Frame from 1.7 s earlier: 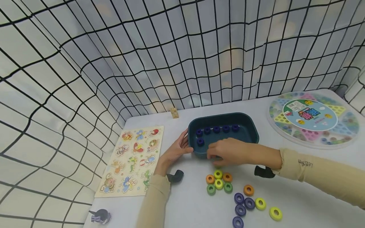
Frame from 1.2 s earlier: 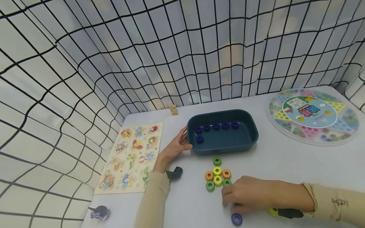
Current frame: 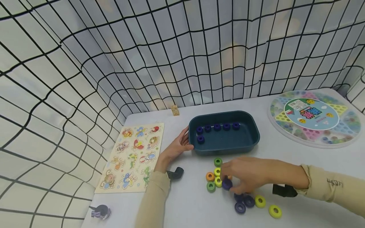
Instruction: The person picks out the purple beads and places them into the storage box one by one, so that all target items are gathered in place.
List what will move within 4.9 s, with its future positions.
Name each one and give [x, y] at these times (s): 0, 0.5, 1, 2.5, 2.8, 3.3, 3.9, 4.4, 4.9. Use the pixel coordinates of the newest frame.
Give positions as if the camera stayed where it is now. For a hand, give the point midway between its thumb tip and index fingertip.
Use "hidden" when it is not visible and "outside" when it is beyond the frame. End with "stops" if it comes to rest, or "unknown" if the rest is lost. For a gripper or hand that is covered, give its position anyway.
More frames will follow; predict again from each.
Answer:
purple ring bead: [227, 184] [221, 148] [216, 132] [212, 138] stops
right hand: [219, 187] [214, 150] [208, 134] [208, 145] [212, 159] [221, 196] [228, 213] [234, 215] [232, 216]

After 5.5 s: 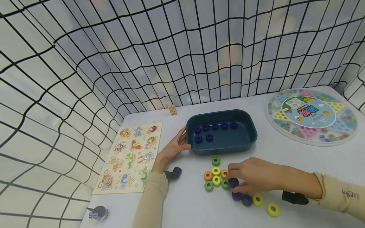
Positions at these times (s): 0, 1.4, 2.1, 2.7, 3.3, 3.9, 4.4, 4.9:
purple ring bead: [233, 183] [226, 132] [219, 130] [218, 135] stops
purple ring bead: [237, 195] [237, 195] [237, 195] [237, 195] [237, 195] [237, 195] [236, 202] [234, 185]
right hand: [223, 187] [215, 135] [209, 132] [209, 132] [215, 153] [228, 195] [226, 205] [225, 188]

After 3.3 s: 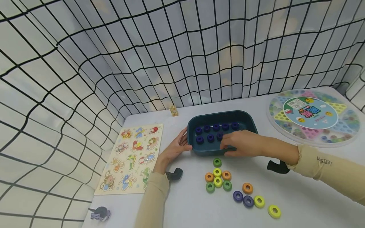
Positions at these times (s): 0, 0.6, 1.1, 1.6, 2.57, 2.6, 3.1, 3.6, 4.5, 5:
purple ring bead: [238, 196] [238, 196] [237, 203] [235, 186] [236, 132] [236, 131] [231, 127] [230, 135] stops
right hand: [216, 154] [229, 196] [228, 206] [226, 190] [226, 135] [226, 134] [222, 129] [221, 130] [226, 154] [234, 194]

